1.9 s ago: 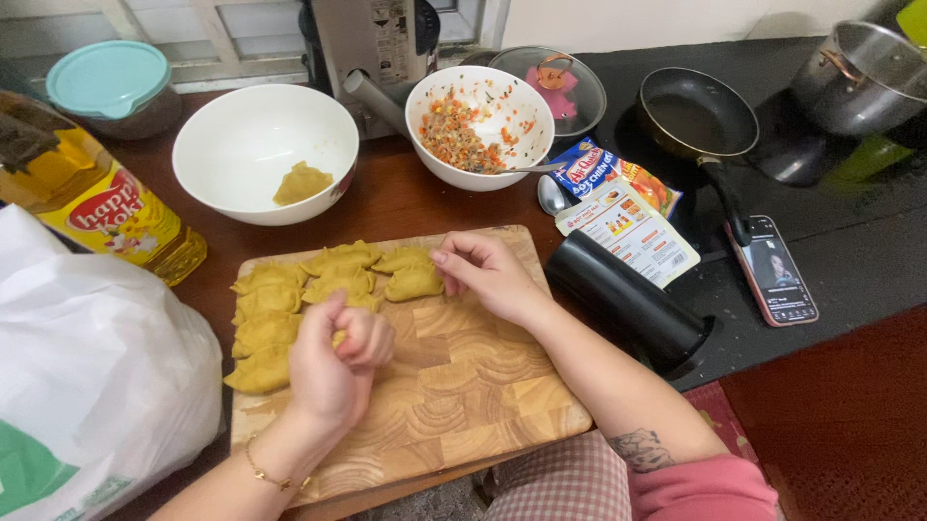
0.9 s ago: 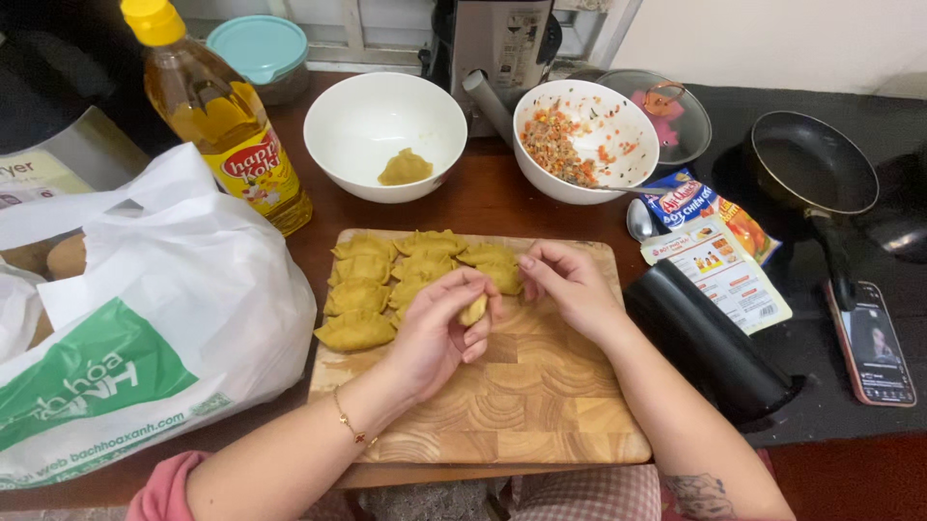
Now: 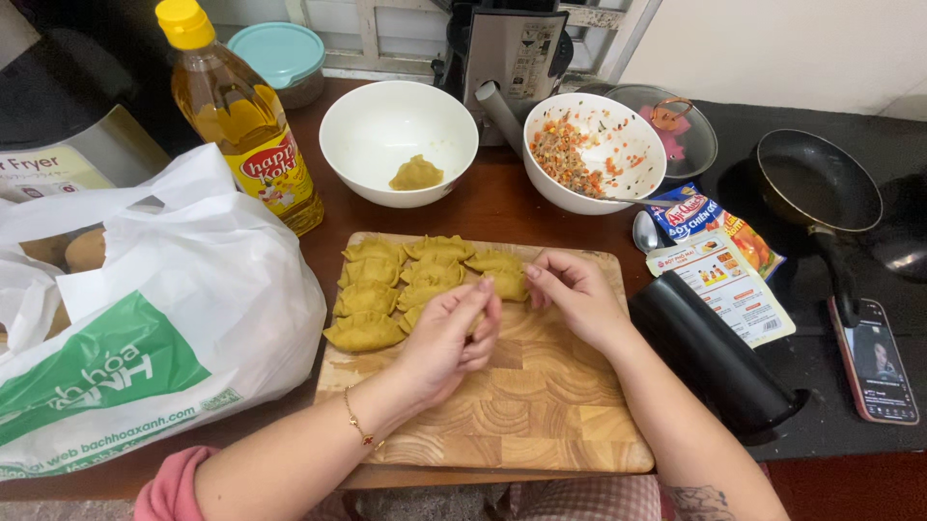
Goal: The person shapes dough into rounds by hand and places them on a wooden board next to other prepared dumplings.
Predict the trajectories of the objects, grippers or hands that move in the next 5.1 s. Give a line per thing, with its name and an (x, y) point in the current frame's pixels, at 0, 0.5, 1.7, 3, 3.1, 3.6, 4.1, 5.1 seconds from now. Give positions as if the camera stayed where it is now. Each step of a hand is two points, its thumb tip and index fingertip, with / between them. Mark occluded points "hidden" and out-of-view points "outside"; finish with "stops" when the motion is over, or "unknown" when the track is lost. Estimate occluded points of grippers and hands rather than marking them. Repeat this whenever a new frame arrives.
small piece of yellow dough: (468, 319) (488, 317) (556, 286) hidden hidden (589, 274) (581, 271) (593, 279)
left hand: (485, 279)/(493, 315) (492, 295)/(501, 294) (543, 352)/(543, 335) (537, 349)/(532, 371) (538, 349)/(531, 371) (541, 358)/(536, 378) (543, 361)/(536, 382) (544, 366)/(533, 386)
right hand: (525, 267)/(526, 291) (527, 264)/(529, 289) (550, 250)/(539, 290) (632, 235)/(608, 303) (630, 241)/(608, 309) (614, 224)/(578, 272) (594, 245)/(576, 254) (581, 241)/(582, 246)

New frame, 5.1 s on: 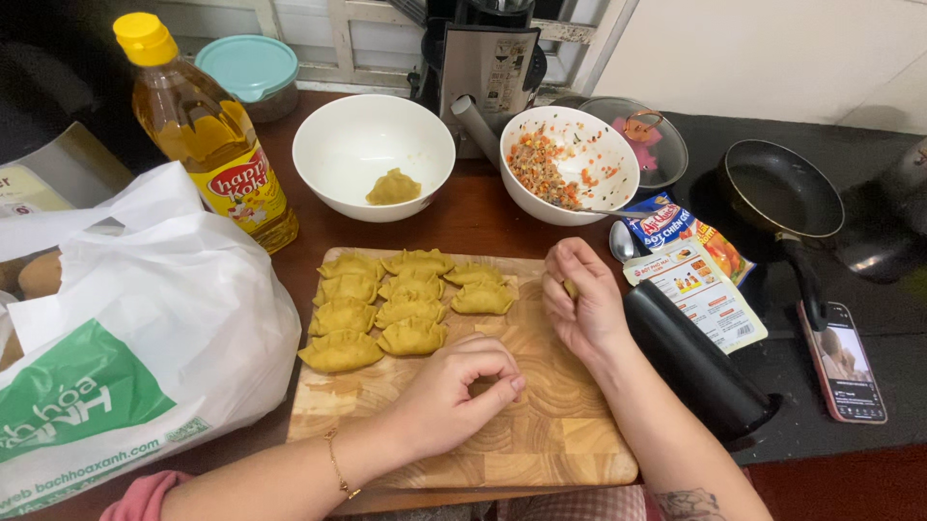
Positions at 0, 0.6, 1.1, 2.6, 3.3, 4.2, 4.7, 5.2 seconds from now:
small piece of yellow dough: (569, 289) hidden hidden hidden (549, 270) (596, 302) (571, 293) (557, 274)
right hand: (557, 252)/(558, 257) (608, 249)/(589, 304) (615, 236)/(583, 303) (545, 268)/(540, 273) (543, 279)/(541, 264) (613, 258)/(596, 306) (583, 246)/(568, 289) (548, 278)/(548, 276)

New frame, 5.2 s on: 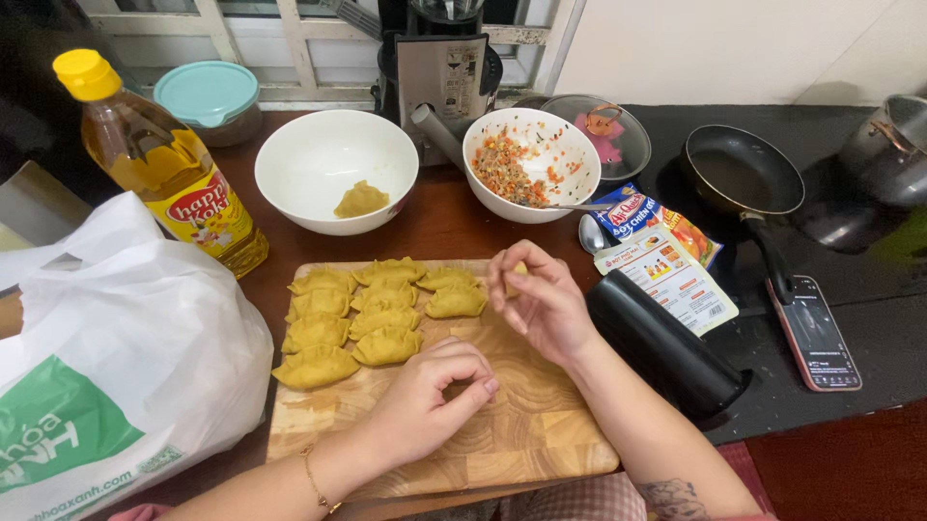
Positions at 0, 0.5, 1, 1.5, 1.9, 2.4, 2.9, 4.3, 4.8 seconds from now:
small piece of yellow dough: (519, 272) (488, 302) (458, 332) (416, 361) (415, 356) (425, 351) stops
left hand: (496, 382)/(486, 403) (497, 379)/(488, 399) (452, 326)/(467, 319) (431, 318)/(413, 381) (426, 306)/(422, 359) (455, 331)/(466, 331) (441, 329)/(451, 325) (453, 329)/(467, 335) (436, 334)/(443, 343)
right hand: (511, 278)/(510, 275) (575, 254)/(571, 317) (447, 361)/(436, 311) (478, 289)/(478, 291) (484, 268)/(485, 287) (471, 277)/(479, 295) (470, 285)/(479, 299) (466, 301)/(474, 311) (466, 302)/(474, 310)

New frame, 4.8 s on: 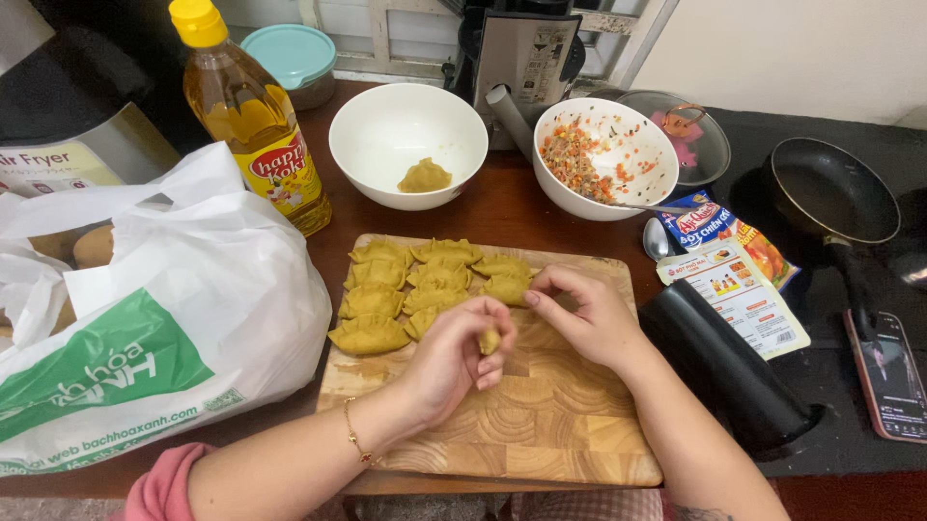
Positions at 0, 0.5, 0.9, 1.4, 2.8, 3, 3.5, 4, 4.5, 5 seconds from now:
small piece of yellow dough: (490, 340) (473, 338) (460, 336) (505, 336) hidden hidden (615, 43) (500, 75) (533, 58) (549, 52)
left hand: (496, 323)/(503, 334) (504, 304)/(506, 351) (465, 293)/(461, 347) (522, 349)/(525, 319) outside outside (652, 28)/(644, 9) outside/(506, 94) outside outside
right hand: (529, 295)/(535, 305) (526, 299)/(531, 306) (525, 299)/(530, 307) (516, 323)/(504, 332) (699, 12)/(667, 34) (831, 16)/(682, 151) outside outside/(904, 11) outside/(734, 22) outside/(720, 15)

